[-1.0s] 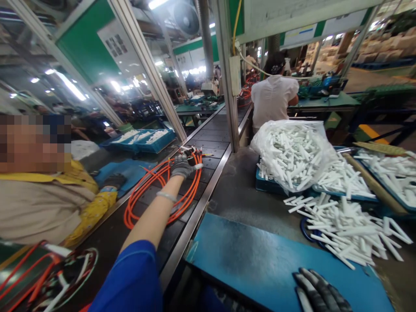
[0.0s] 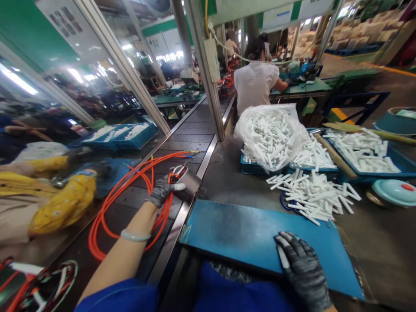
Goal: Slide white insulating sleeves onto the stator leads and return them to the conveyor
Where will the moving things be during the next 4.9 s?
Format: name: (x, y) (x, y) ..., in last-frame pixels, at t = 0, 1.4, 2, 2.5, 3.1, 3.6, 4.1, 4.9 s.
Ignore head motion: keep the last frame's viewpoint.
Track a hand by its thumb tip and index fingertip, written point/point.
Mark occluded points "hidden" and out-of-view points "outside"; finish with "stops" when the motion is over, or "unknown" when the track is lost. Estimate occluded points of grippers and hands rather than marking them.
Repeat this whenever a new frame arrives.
right hand: (282, 248)/(277, 235) (238, 204)/(250, 203) (251, 201)/(245, 194) (226, 203)/(229, 206) (224, 207)/(229, 206) (238, 204)/(235, 201) (237, 202)/(233, 201) (216, 221)/(211, 213)

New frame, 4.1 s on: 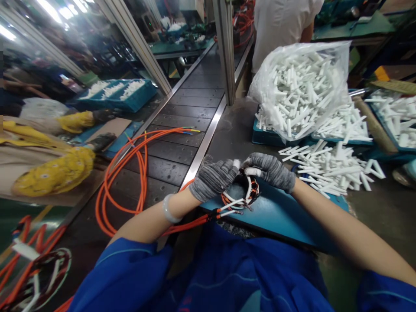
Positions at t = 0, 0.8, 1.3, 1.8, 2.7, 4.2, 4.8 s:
stator with orange cables: (241, 190) (235, 195) (235, 190) (238, 188) (241, 179) stops
left hand: (232, 172)/(237, 163) (212, 186)/(218, 189) (215, 176)/(215, 183) (233, 210)/(238, 200) (242, 194)/(245, 187) (246, 191)/(246, 181) (245, 186)/(248, 183)
right hand: (245, 171)/(241, 170) (223, 187)/(218, 179) (231, 179)/(229, 178) (297, 155)/(293, 149) (290, 161)/(289, 157) (262, 182)/(253, 177) (260, 181)/(258, 172)

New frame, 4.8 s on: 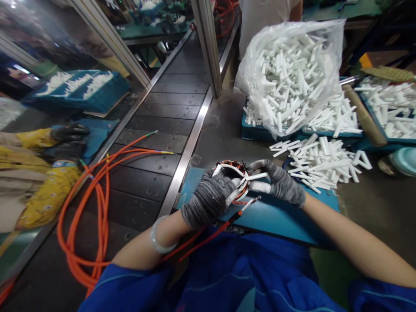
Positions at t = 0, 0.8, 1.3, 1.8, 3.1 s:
white insulating sleeve: (257, 176) (246, 179) (244, 176) (252, 173) (252, 173)
left hand: (236, 190)/(239, 184) (236, 190)/(238, 183) (236, 191)/(239, 185) (241, 221)/(238, 203) (233, 216)/(236, 213)
right hand: (252, 183)/(249, 172) (250, 178)/(257, 190) (237, 174)/(245, 181) (276, 154)/(273, 154) (258, 207)/(250, 196)

